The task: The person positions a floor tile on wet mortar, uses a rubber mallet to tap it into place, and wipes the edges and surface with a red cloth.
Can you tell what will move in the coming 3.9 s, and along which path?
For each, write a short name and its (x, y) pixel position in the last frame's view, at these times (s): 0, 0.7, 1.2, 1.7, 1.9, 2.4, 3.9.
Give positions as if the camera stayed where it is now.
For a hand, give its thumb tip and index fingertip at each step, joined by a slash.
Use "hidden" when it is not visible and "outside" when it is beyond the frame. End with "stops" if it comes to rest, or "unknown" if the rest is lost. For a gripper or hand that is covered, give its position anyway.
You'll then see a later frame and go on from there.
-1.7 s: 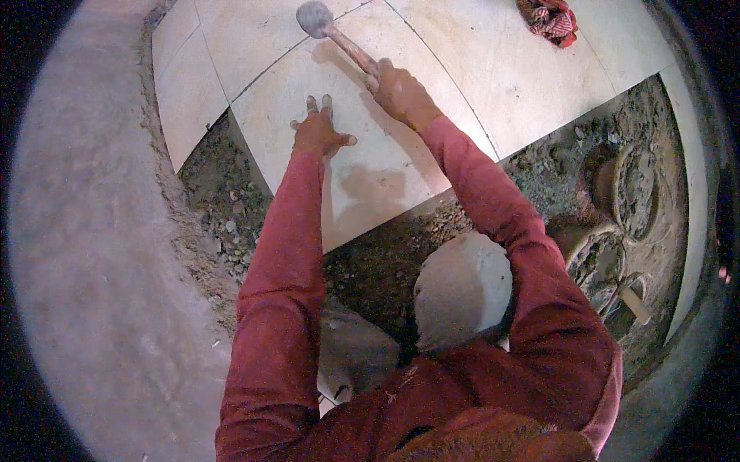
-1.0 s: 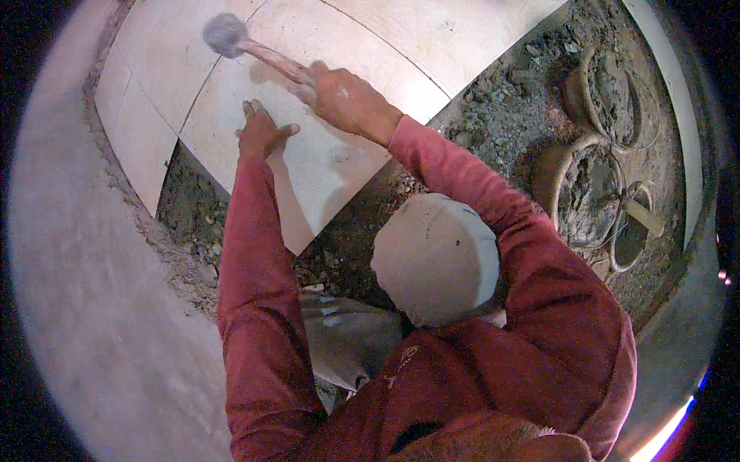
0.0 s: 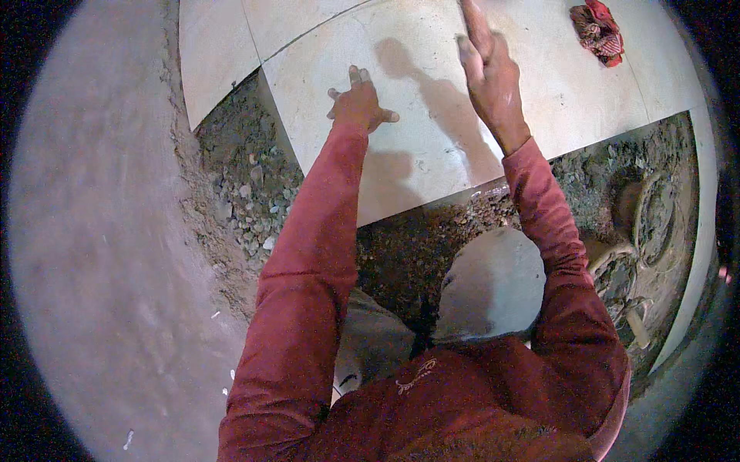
rubber mallet with wooden handle: (472, 12) (481, 16) (577, 75) stops
red patterned cloth: (598, 32) (598, 32) (598, 32) (536, 10) (498, 17) (291, 63) hidden
left hand: (394, 115)/(362, 67) (394, 123)/(357, 73) (392, 124)/(358, 75) (398, 121)/(365, 73) (401, 117)/(370, 68) (399, 102)/(381, 83) (390, 130)/(356, 73)
right hand: (455, 48)/(469, 49) (493, 59)/(500, 74) (610, 64)/(627, 60) (549, 6)/outside (483, 2)/outside (264, 77)/(257, 62) outside

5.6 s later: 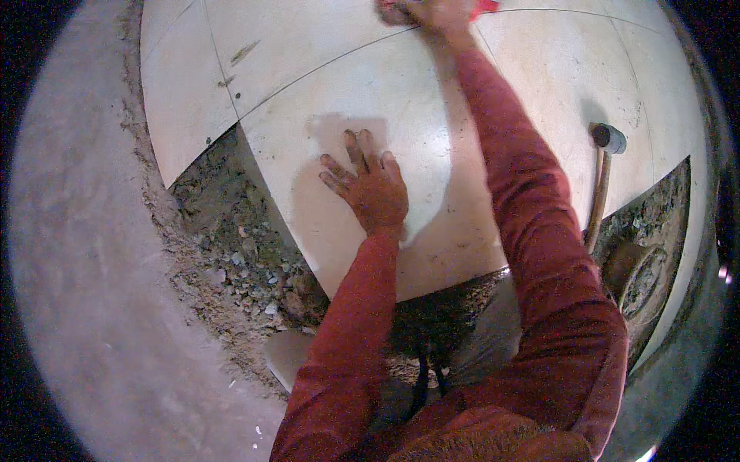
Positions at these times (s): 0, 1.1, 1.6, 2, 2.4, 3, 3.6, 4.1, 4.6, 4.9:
rubber mallet with wooden handle: (604, 173) (604, 173) (604, 173) (604, 173) (601, 168) (540, 33) (480, 3) outside (512, 12) (548, 65)
red patterned cloth: (434, 8) (555, 28) (607, 71) stops
left hand: (386, 157)/(360, 133) (384, 162)/(361, 137) (381, 162)/(357, 139) (375, 162)/(350, 141) (380, 80)/(357, 55) (385, 65)/(354, 40) (390, 64)/(356, 39) (393, 59)/(359, 33) (379, 71)/(346, 48) (395, 60)/(361, 34)
right hand: (401, 3)/outside (549, 4)/outside (372, 6)/outside (483, 64)/(495, 54) (593, 184)/(606, 170) (519, 23)/(519, 32) outside outside outside (536, 93)/(545, 83)

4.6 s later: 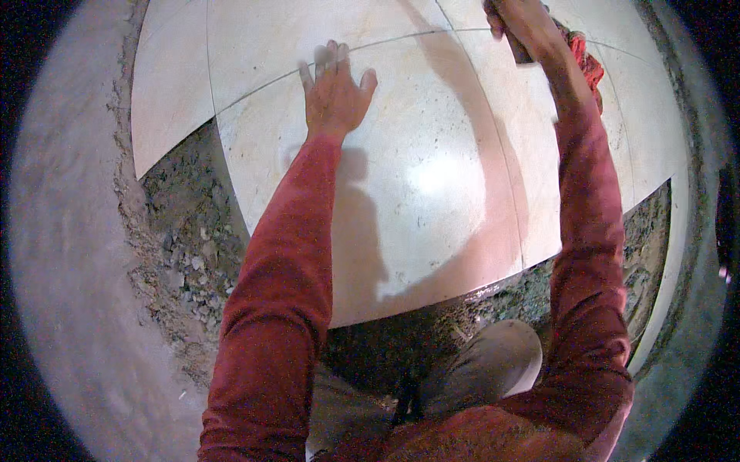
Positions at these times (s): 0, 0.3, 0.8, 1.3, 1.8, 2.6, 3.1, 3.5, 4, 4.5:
rubber mallet with wooden handle: (499, 14) (533, 65) (511, 43) (500, 75) (502, 69) (482, 1) (556, 83) (629, 126) (614, 105) (614, 105)
red patterned cloth: (585, 65) (585, 65) (585, 65) (585, 65) (585, 65) (585, 65) (585, 65) (585, 65) (543, 39) (462, 17)
left hand: (365, 77)/(336, 51) (382, 67)/(353, 39) (369, 68)/(341, 41) (373, 68)/(345, 41) (371, 70)/(342, 42) (369, 72)/(341, 44) (374, 69)/(345, 42) (377, 70)/(347, 41) stops
right hand: outside (520, 105)/(530, 95) (488, 92)/(503, 97) (481, 112)/(499, 109) (479, 135)/(500, 133) (450, 57)/(470, 57) (534, 132)/(546, 129) (615, 136)/(623, 142) outside (455, 26)/(463, 8)

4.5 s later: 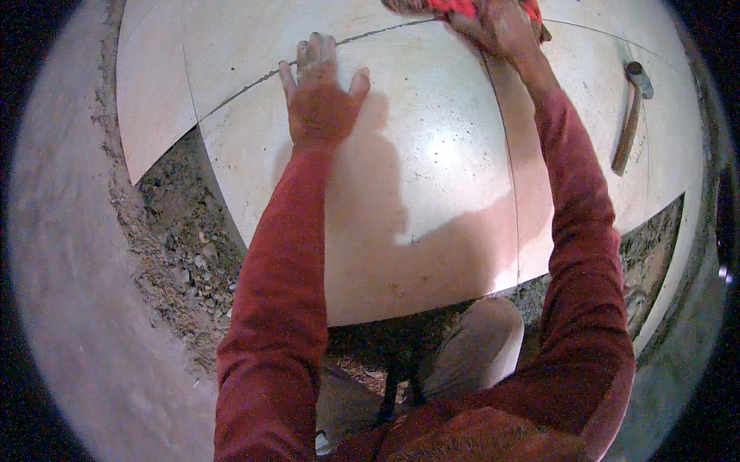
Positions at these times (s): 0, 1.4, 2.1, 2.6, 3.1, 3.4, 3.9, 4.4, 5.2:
red patterned cloth: (462, 8) (525, 89) (139, 211) (315, 25) (536, 48) (508, 67) (589, 245) (347, 35) (572, 15)
left hand: (362, 71)/(326, 39) (377, 221)/(347, 189) (388, 220)/(359, 184) (372, 222)/(343, 190) (373, 223)/(345, 192) (374, 223)/(346, 190) (379, 221)/(350, 187) (376, 223)/(349, 190) (387, 223)/(355, 188)
right hand: (455, 11)/outside (466, 39)/(463, 8) (126, 191)/(119, 170) outside (506, 12)/outside (491, 55)/(500, 31) (597, 247)/(602, 220) (285, 20)/outside outside

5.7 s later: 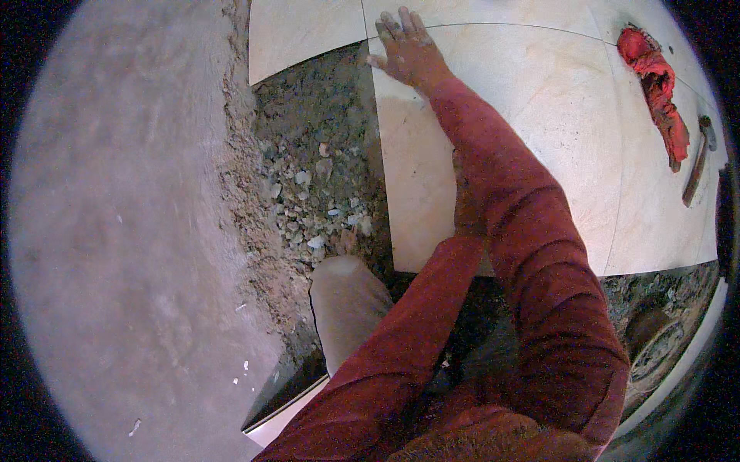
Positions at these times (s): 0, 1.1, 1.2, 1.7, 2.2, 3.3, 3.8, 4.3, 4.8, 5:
rubber mallet with wooden handle: (702, 156) (702, 156) (702, 156) (701, 176) (693, 192) (686, 148) (666, 127) (704, 161) (701, 170) (701, 170)
red patterned cloth: (656, 90) (656, 90) (656, 90) (656, 90) (656, 90) (656, 90) (656, 90) (656, 90) (672, 124) (650, 85)
left hand: (513, 190)/(496, 154) (499, 180)/(489, 141) (499, 179)/(488, 141) (496, 177)/(485, 141) (511, 165)/(504, 107) (519, 168)/(533, 99) (524, 169)/(539, 100) (521, 170)/(534, 100) (523, 175)/(538, 106) (524, 176)/(537, 107)
right hand: (372, 60)/(381, 24) (557, 43)/(586, 36) (561, 55)/(590, 48) (684, 165)/(698, 165) (659, 177)/(650, 175) (654, 143)/(659, 141) (635, 153)/(642, 153) (687, 170)/(681, 179) (636, 63)/(649, 49) (583, 7)/outside

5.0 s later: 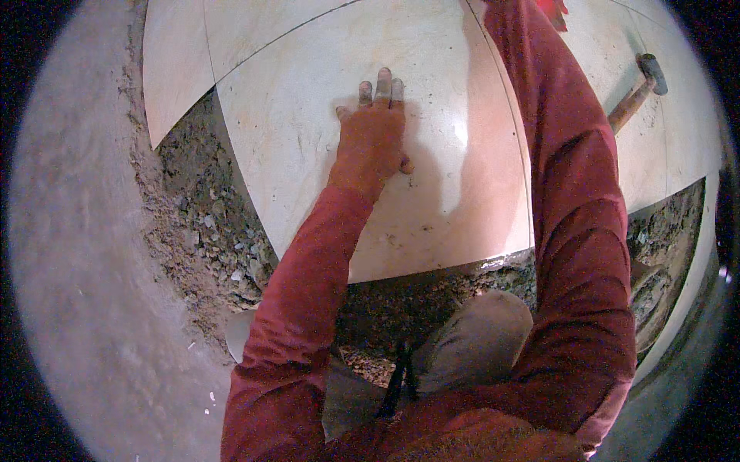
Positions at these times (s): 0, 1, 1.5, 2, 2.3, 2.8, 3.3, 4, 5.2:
red patterned cloth: (553, 12) (542, 191) (621, 88) (606, 68) (606, 68) (606, 68) (606, 68) (604, 71) (484, 18)
left hand: (401, 162)/(394, 83) (405, 150)/(397, 75) (436, 111)/(399, 80) (433, 125)/(396, 92) (430, 121)/(397, 87) (432, 126)/(404, 86) (428, 132)/(400, 97) (451, 143)/(419, 103) (444, 139)/(411, 98)
right hand: outside (526, 221)/(535, 188) (606, 35)/(620, 24) outside outside outside outside (583, 41)/(590, 23) outside

